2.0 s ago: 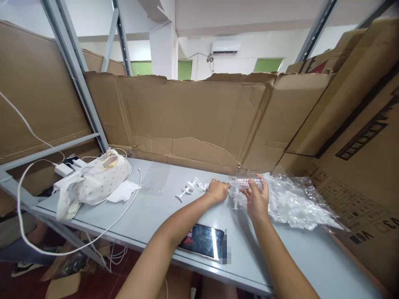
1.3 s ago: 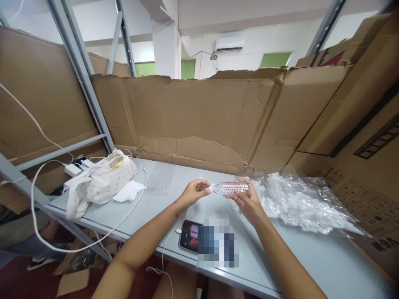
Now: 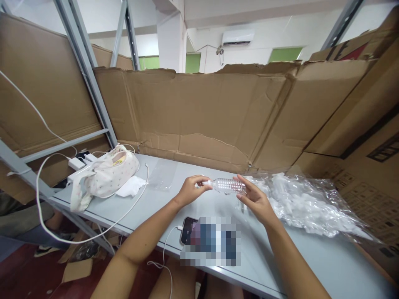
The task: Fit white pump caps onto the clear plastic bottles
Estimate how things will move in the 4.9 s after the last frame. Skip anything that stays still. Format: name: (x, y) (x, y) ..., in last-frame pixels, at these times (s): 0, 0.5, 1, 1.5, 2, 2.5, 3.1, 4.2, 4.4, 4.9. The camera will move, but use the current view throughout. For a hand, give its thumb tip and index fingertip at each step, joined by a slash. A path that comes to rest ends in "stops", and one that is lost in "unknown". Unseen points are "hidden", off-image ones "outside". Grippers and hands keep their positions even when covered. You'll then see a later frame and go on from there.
right hand: (238, 195)/(237, 177) (237, 195)/(236, 177) (243, 187)/(234, 195) (238, 195)/(239, 177) (236, 190)/(234, 181) (238, 189)/(237, 180) (236, 193)/(238, 180) (237, 190)/(236, 182) stops

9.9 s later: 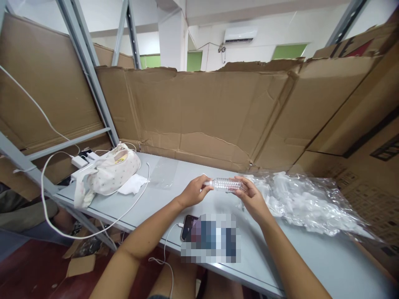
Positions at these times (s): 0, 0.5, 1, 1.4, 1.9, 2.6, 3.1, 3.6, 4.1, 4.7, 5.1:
clear ribbed plastic bottle: (227, 184) (230, 181) (232, 181) (235, 188) (230, 195) (222, 197) (222, 199) (223, 200) (224, 198) (193, 164) (189, 167)
white nozzle cap: (208, 184) (211, 179) (213, 178) (223, 195) (220, 205) hidden hidden hidden hidden (188, 149) (179, 157)
white pump plunger cap: hidden (194, 184) (196, 182) (196, 181) (195, 181) (210, 189) (211, 194) (212, 197) (214, 196) (200, 186) (206, 187)
left hand: (212, 188)/(211, 183) (194, 191)/(197, 183) (199, 188)/(195, 180) (195, 186)/(196, 178) (196, 184)/(198, 181) (205, 192)/(210, 190) (207, 196)/(208, 194) (208, 199)/(209, 198) (210, 196)/(211, 195) (204, 180)/(197, 168) (194, 172)/(202, 169)
right hand: (235, 189)/(236, 178) (238, 188)/(238, 177) (240, 186)/(242, 175) (235, 189)/(240, 172) (227, 194)/(229, 178) (221, 200)/(216, 189) (218, 203)/(214, 193) (219, 201)/(215, 195) (224, 199)/(219, 191) (229, 188)/(228, 185) (220, 196)/(215, 190)

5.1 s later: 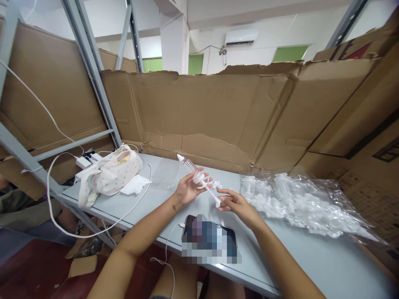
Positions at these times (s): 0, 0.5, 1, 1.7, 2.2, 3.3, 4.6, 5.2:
clear ribbed plastic bottle: (190, 168) (201, 177) (202, 180) (205, 179) (224, 176) (204, 193) (196, 206) (203, 205)
white nozzle cap: (180, 158) (185, 168) (185, 174) (190, 171) (217, 169) (196, 188) (185, 201) hidden
white pump plunger cap: (208, 188) (216, 188) (221, 189) (223, 189) (233, 185) (215, 198) (214, 213) (219, 215)
small clear plastic bag: (165, 174) (165, 174) (165, 174) (165, 174) (165, 174) (179, 180) (178, 179) (188, 183)
left hand: (195, 172)/(203, 170) (207, 183)/(211, 178) (209, 187)/(213, 181) (208, 189)/(212, 188) (159, 191)/(165, 188) (180, 203)/(182, 205) (182, 195)/(184, 196) (195, 194)/(197, 197)
right hand: (221, 196)/(217, 191) (224, 195)/(222, 187) (229, 191)/(218, 194) (231, 196)/(224, 186) (236, 189)/(234, 182) (217, 202)/(213, 197) (222, 221)/(210, 212) (216, 217)/(204, 209)

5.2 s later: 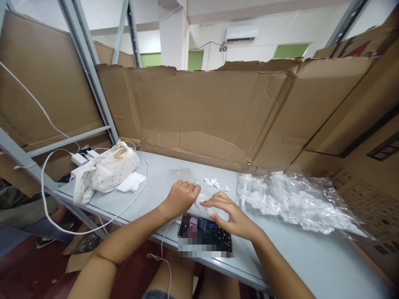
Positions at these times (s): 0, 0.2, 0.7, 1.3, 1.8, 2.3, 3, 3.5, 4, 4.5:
clear ribbed plastic bottle: (198, 202) (200, 203) (199, 194) (197, 193) (196, 193) (196, 192) (207, 181) (213, 197) (227, 187) (239, 184)
white nozzle cap: hidden hidden hidden hidden hidden hidden hidden hidden (215, 201) (221, 188)
white pump plunger cap: (214, 212) (214, 210) (212, 199) (214, 205) (206, 197) (205, 199) hidden hidden (242, 176) (260, 179)
small clear plastic bag: (184, 180) (188, 182) (190, 185) (192, 189) (188, 185) (189, 185) (208, 177) (222, 178) (249, 164) (264, 169)
left hand: (191, 191)/(193, 194) (197, 194)/(198, 197) (199, 210)/(208, 205) (197, 215)/(205, 219) (199, 213)/(203, 209) (205, 219)/(207, 220) (202, 167)/(213, 171) (224, 154)/(235, 159) (209, 149)/(206, 136) (219, 198)/(216, 197)
right hand: (211, 214)/(200, 206) (210, 212)/(200, 203) (214, 204)/(207, 195) (212, 205)/(206, 199) (209, 202)/(204, 196) (208, 203)/(202, 195) (211, 203)/(212, 182) (207, 205)/(209, 185) (233, 186)/(228, 178) (247, 181)/(240, 177)

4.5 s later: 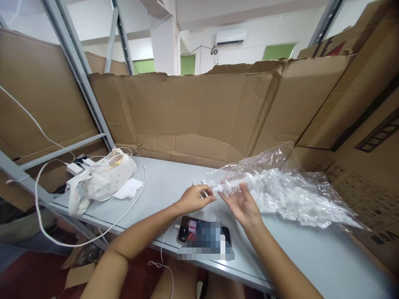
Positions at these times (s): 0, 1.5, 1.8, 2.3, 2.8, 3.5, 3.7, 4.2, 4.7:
clear ribbed plastic bottle: (234, 184) (236, 183) (231, 182) (229, 184) (233, 184) (220, 201) (223, 201) (225, 202) (226, 200)
white pump plunger cap: (254, 179) (257, 179) (252, 178) (248, 177) (252, 176) (215, 184) (212, 188) stops
small clear plastic bag: (256, 169) (261, 165) (258, 164) (256, 162) (259, 160) (210, 181) (207, 184) (204, 190) (206, 188)
bunch of small white nozzle tips: (204, 182) (204, 182) (204, 182) (204, 182) (204, 182) (184, 162) (180, 163) (186, 173) (193, 177)
left hand: (216, 200)/(214, 198) (195, 188)/(200, 184) (199, 190)/(202, 185) (201, 191)/(205, 185) (205, 191)/(205, 187) (188, 155)/(193, 157) (186, 155)/(192, 158) (191, 177)/(198, 177) (200, 176)/(209, 177)
right hand: (242, 181)/(235, 178) (235, 183)/(241, 174) (233, 183)/(238, 172) (235, 182)/(234, 174) (237, 181)/(237, 176) (218, 204)/(214, 195) (219, 210)/(215, 197) (220, 213)/(217, 202) (221, 210)/(217, 200)

